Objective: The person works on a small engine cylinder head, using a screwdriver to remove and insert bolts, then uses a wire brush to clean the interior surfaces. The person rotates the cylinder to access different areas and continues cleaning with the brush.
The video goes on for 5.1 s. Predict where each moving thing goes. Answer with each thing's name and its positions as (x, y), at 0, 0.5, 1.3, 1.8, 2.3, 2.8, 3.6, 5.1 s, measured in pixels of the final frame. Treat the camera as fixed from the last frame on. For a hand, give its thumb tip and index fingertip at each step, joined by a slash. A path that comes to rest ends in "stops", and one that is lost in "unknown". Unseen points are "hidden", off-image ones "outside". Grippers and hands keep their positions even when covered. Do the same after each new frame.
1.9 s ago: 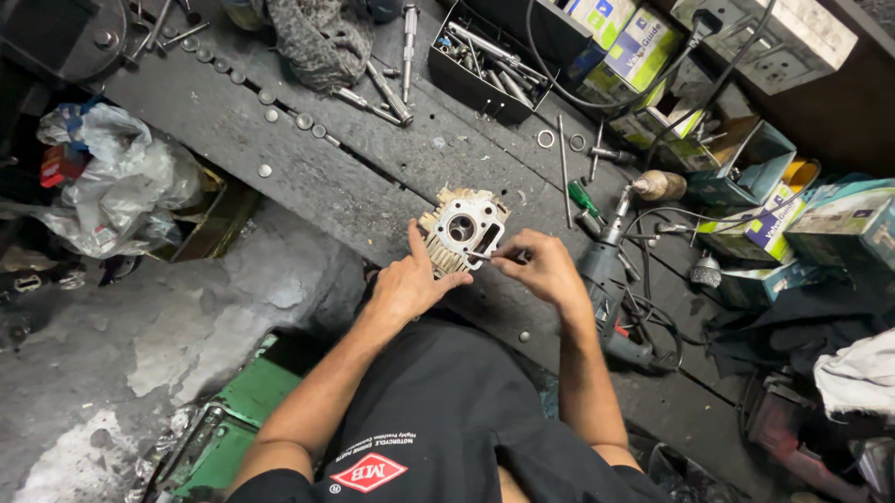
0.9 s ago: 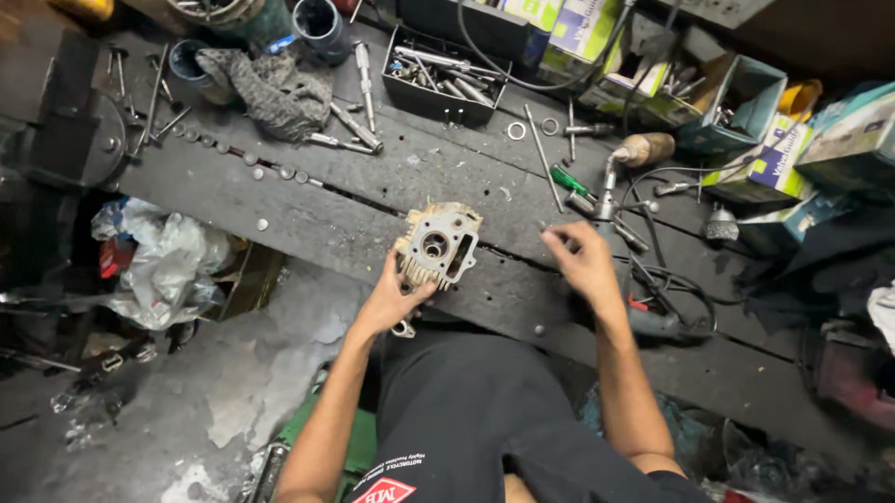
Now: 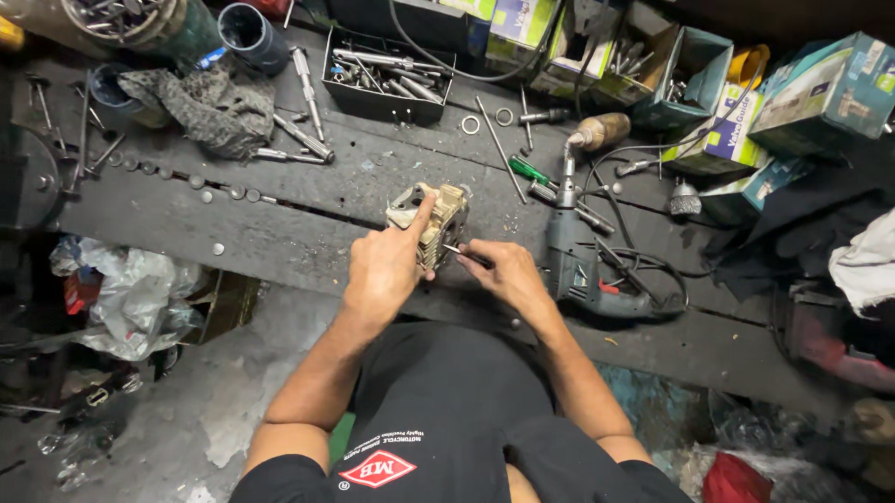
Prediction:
engine cylinder head: (431, 222) (424, 216) (423, 216) (426, 216) (425, 213) (425, 216) (424, 206) (431, 195)
yellow-handled screwdriver: (477, 258) (474, 249) (474, 249) (469, 247) (472, 240) (501, 254) (496, 251) (503, 220)
left hand: (426, 272)/(429, 190) (423, 273)/(424, 187) (422, 273)/(423, 187) (427, 273)/(425, 187) (427, 274)/(422, 187) (428, 273)/(422, 186) (432, 258)/(417, 170) (427, 221)/(437, 136)
right hand: (464, 259)/(469, 250) (459, 245)/(466, 239) (454, 249)/(462, 241) (456, 245)/(461, 238) (456, 243)/(459, 234) (467, 240)/(468, 232) (462, 233)/(465, 224) (457, 195)/(459, 186)

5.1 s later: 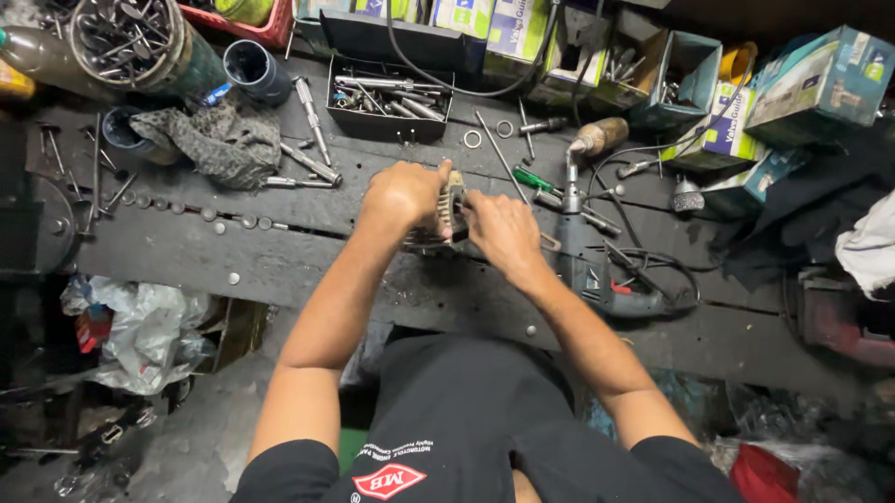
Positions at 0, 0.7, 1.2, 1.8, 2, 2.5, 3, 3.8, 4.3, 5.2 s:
engine cylinder head: (443, 212) (439, 204) (438, 204) (440, 201) (442, 203) (437, 223) (436, 234) stops
yellow-handled screwdriver: (515, 231) (520, 196) (476, 185) (517, 204) (512, 206) (493, 245) (496, 254) (495, 250) (493, 259) (506, 252)
left hand: (442, 237)/(444, 157) (435, 223)/(442, 147) (440, 227)/(441, 146) (444, 225)/(441, 146) (441, 229)/(442, 150) (442, 266)/(441, 191) (449, 285)/(447, 209) (451, 286)/(450, 208) (449, 288)/(452, 208) (431, 274)/(430, 184)
right hand: (469, 210)/(469, 202) (472, 198)/(469, 192) (464, 201)/(460, 189) (476, 214)/(477, 205) (483, 206)/(488, 199) (474, 249)/(471, 238) (478, 258)/(474, 246) (478, 258)/(478, 248) (475, 260)/(477, 258) (483, 249)/(486, 254)

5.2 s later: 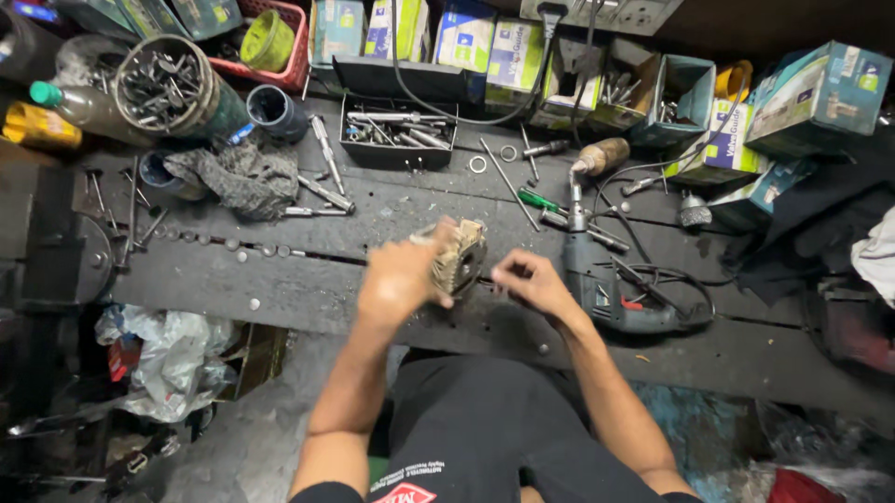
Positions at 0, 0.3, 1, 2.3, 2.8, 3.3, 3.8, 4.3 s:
engine cylinder head: (454, 258) (445, 245) (474, 257) (466, 280) stops
yellow-handled screwdriver: (517, 274) (530, 261) (591, 305) (514, 286) (524, 291) (539, 279) (525, 289) (523, 292)
left hand: (444, 296)/(441, 212) (434, 216)/(411, 192) (476, 209)/(483, 201) (481, 238)/(475, 227) (481, 239)/(474, 228) (477, 239)/(473, 235) stops
right hand: (495, 271)/(497, 276) (512, 253)/(511, 254) (596, 262)/(590, 247) (496, 290)/(497, 283) (501, 293)/(503, 284) (504, 288)/(507, 278) (498, 286)/(503, 280) (496, 294)/(499, 286)

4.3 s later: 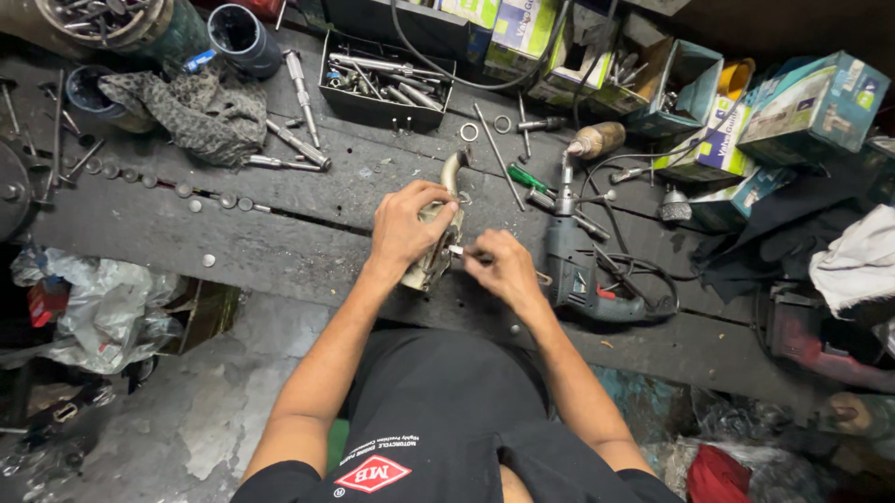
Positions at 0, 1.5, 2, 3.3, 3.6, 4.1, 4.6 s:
yellow-handled screwdriver: (495, 263) (512, 254) (492, 267) (507, 254) (488, 251) (486, 262) (483, 261)

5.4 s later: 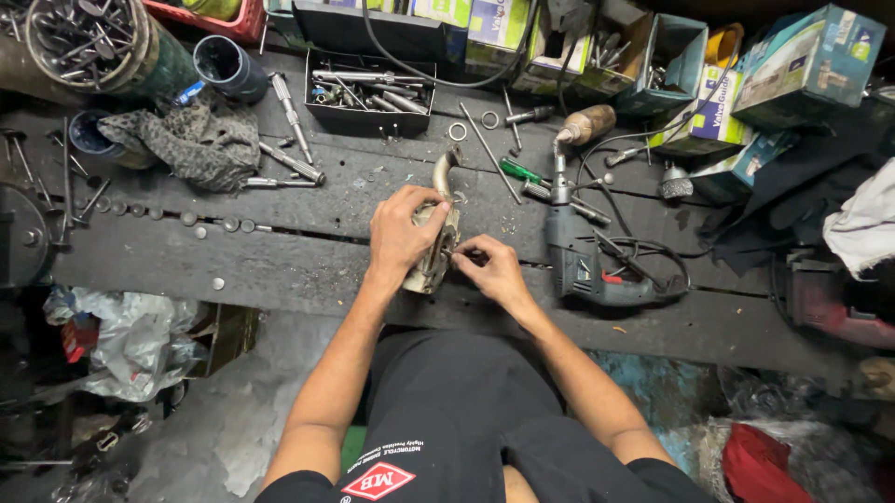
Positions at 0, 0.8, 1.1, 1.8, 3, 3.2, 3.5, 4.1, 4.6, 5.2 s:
engine cylinder head: (434, 254) (435, 252) (429, 242) (404, 222) (425, 198) (424, 201) (423, 199) (427, 204) stops
yellow-handled screwdriver: (478, 256) (479, 258) (497, 253) (562, 270) (475, 181) (476, 187) (484, 173) (472, 193) (484, 197) (539, 194)
left hand: (445, 204)/(439, 198) (448, 204)/(442, 199) (442, 187)/(427, 173) (448, 172)/(443, 152) (347, 185)/(349, 180) (345, 185)/(349, 180) (348, 185)/(352, 179) (351, 186)/(353, 179) (349, 186)/(353, 179) (355, 196)/(361, 189)
right hand: (455, 257)/(458, 249) (458, 256)/(461, 251) (472, 256)/(473, 251) (576, 243)/(576, 205) (439, 188)/(459, 194) (440, 190)/(460, 198) (445, 184)/(462, 196) (434, 190)/(459, 197) (448, 190)/(465, 201) (492, 185)/(497, 188)

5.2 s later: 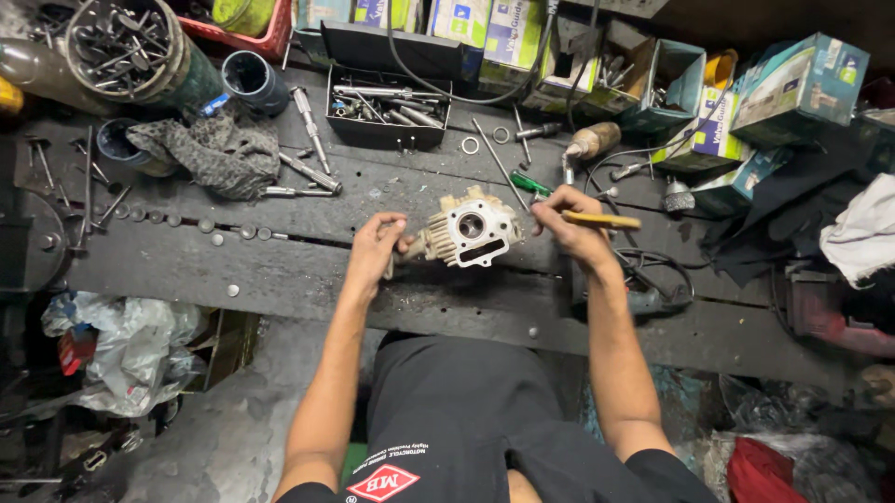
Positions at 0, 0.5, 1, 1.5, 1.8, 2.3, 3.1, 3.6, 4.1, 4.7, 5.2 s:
engine cylinder head: (470, 231) (477, 238) (472, 244) (474, 245) (473, 245) (474, 251) (491, 252) (491, 249) (488, 256) stops
yellow-handled screwdriver: (590, 219) (602, 240) (553, 154) (466, 179) stops
green-handled screwdriver: (541, 190) (541, 190) (534, 185) (527, 180) (551, 174) (626, 176) (534, 217) (549, 200) (530, 230) (555, 216) (561, 249)
left hand: (402, 222)/(405, 216) (445, 287)/(443, 237) (432, 290)/(432, 238) (433, 290)/(436, 239) (439, 280)/(437, 235) (443, 283)/(436, 241) (473, 285)/(447, 248) (477, 284)/(449, 245) (475, 285)/(444, 246) (465, 290)/(435, 256) (478, 296)/(441, 269)
right hand: (535, 211)/(539, 214) (559, 229)/(560, 230) (529, 177)/(552, 133) (523, 192)/(522, 168) (541, 175)/(545, 150) (670, 169)/(685, 139) (583, 181)/(570, 209) (602, 145)/(598, 178) (568, 201)/(565, 227) (602, 183)/(592, 213) (628, 221)/(616, 244)

